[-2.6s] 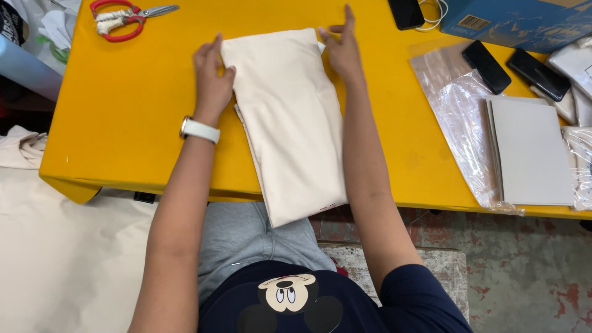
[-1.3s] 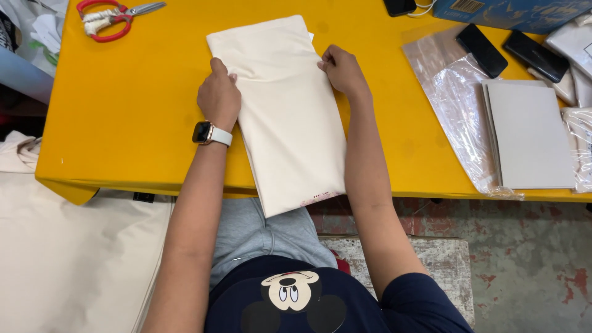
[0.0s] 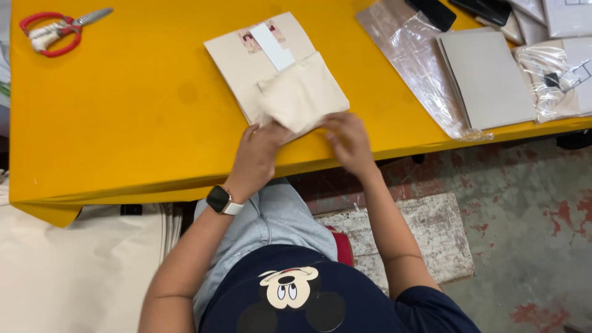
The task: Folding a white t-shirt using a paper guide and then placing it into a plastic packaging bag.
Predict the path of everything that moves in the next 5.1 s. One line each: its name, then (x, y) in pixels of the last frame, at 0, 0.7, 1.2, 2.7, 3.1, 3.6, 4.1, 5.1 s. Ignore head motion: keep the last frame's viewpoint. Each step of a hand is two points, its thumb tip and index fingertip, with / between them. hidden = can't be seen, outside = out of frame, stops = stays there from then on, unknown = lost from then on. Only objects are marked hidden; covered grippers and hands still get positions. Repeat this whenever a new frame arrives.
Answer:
cream FUBU t-shirt: (276, 76) (271, 77) (246, 69) (258, 75) (259, 74) (252, 62) (244, 57) (247, 62)
left hand: (273, 147)/(285, 134) (271, 115)/(269, 117) (236, 108)/(236, 117) (307, 116)/(304, 120) (229, 132)/(222, 130) (217, 114)/(210, 110) (222, 126)/(224, 128) (218, 136)/(217, 132)
right hand: (333, 132)/(332, 126) (286, 138)/(284, 119) (242, 129)/(244, 117) (321, 120)/(315, 120) (242, 127)/(235, 122) (212, 93)/(217, 90) (205, 85)/(214, 83) (315, 102)/(313, 99)

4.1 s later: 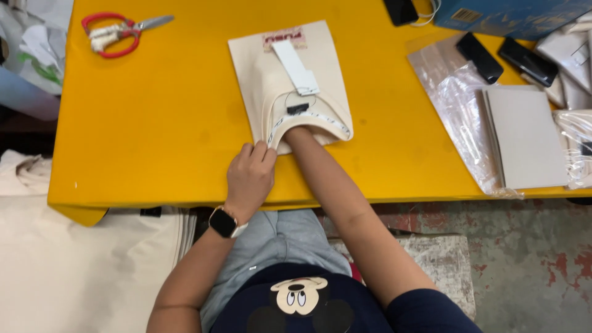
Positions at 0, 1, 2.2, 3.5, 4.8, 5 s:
cream FUBU t-shirt: (290, 85) (297, 101) (295, 102) (332, 123) (336, 129) (336, 129)
left hand: (268, 159)/(269, 163) (260, 168)/(262, 166) (358, 149)/(343, 137) (347, 145)/(334, 114) outside outside
right hand: (256, 115)/(262, 112) (360, 146)/(359, 143) (357, 153)/(358, 158) (366, 154)/(368, 138) (421, 74)/(432, 63) (429, 75)/(443, 63)

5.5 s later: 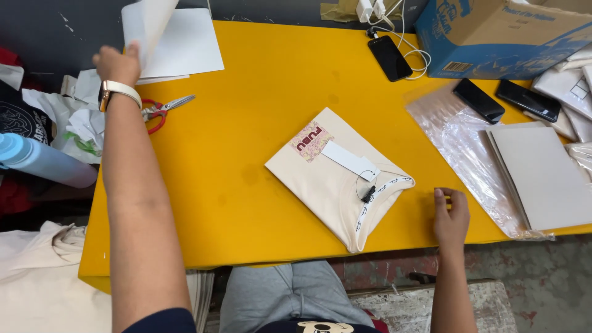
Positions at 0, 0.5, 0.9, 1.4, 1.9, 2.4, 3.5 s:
cream FUBU t-shirt: (339, 176) (339, 176) (339, 176) (339, 183) (376, 196) stops
stack of folded white paper: (174, 39) (185, 45) (242, 125) (242, 155) (256, 135) (256, 191) (270, 212)
left hand: (143, 42)/(121, 50) (164, 66)/(150, 57) (170, 144)/(191, 133) (208, 145)/(170, 124) (223, 133)/(213, 117) (224, 185)/(212, 161) (239, 170)/(249, 147)
right hand: (437, 190)/(435, 192) (427, 197)/(423, 197) (431, 197)/(427, 198) (364, 169)/(384, 150) (409, 175)/(432, 160) (278, 177)/(294, 152) (300, 219)/(296, 198)

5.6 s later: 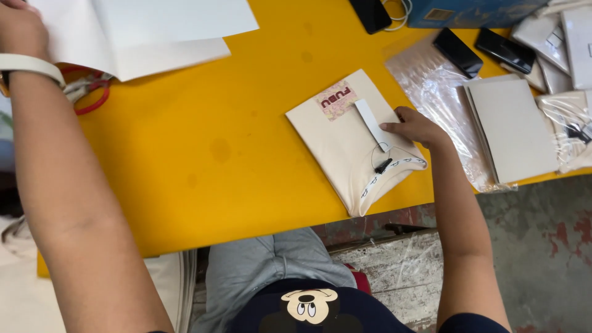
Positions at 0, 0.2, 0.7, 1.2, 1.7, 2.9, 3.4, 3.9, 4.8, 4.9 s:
cream FUBU t-shirt: (356, 139) (353, 133) (347, 140) (345, 151) (383, 144) (378, 133) (389, 137) stops
stack of folded white paper: (171, 17) (171, 17) (171, 17) (171, 17) (171, 17) outside (204, 35) (251, 134) (201, 239) (203, 240)
creased white paper sheet: (125, 54) (157, 83) (226, 138) (230, 143) (284, 122) (144, 36) hidden hidden hidden hidden
left hand: (32, 22)/(29, 13) (90, 70)/(80, 64) (143, 127)/(141, 114) (184, 137)/(149, 110) (248, 111)/(225, 97) (119, 9)/(78, 3) unknown
right hand: (382, 125)/(389, 124) (380, 119)/(383, 110) (380, 126)/(379, 107) (368, 127)/(363, 104) (401, 125)/(404, 104) (403, 120)/(404, 101) (354, 94)/(384, 52) (308, 116)/(319, 105) (289, 161)/(302, 145) (288, 161)/(301, 147)

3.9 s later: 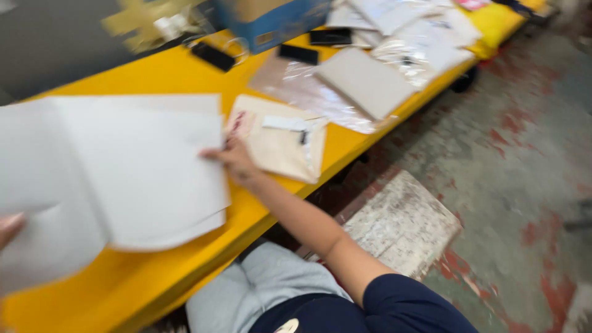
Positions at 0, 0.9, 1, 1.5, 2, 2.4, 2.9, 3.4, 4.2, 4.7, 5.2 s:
stack of folded white paper: (111, 176) (94, 263) (95, 261) (112, 246) (140, 229) (136, 227) (127, 211) (115, 204) (137, 227) (144, 223) (120, 205)
right hand: (199, 154)/(205, 142) (197, 193)/(201, 176) (198, 194)/(202, 178) (206, 200)/(208, 190) (240, 190)/(251, 162) (162, 174)/(142, 145) (149, 160)/(144, 151) (153, 156)/(145, 142) (178, 166)/(169, 167) (184, 166)/(171, 169) (165, 154)/(166, 143)

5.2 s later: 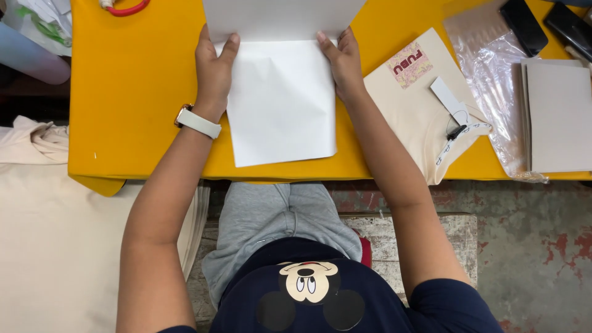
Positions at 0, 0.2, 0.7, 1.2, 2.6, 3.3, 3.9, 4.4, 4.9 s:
stack of folded white paper: (282, 79) (283, 80) (288, 90) (292, 102) (289, 110) stops
left hand: (235, 35)/(229, 18) (236, 45)/(234, 31) (242, 56)/(254, 48) (251, 79)/(265, 65) (251, 97)/(262, 76) (261, 89)/(258, 59) (262, 99)/(255, 67) (265, 98)/(257, 64) (256, 91)/(253, 67)
right hand: (318, 35)/(325, 22) (319, 42)/(325, 30) (343, 57)/(358, 43) (291, 101)/(289, 76) (279, 93)/(271, 59) (282, 95)/(272, 62) (283, 96)/(272, 64) (282, 97)/(271, 64) (288, 78)/(301, 48)

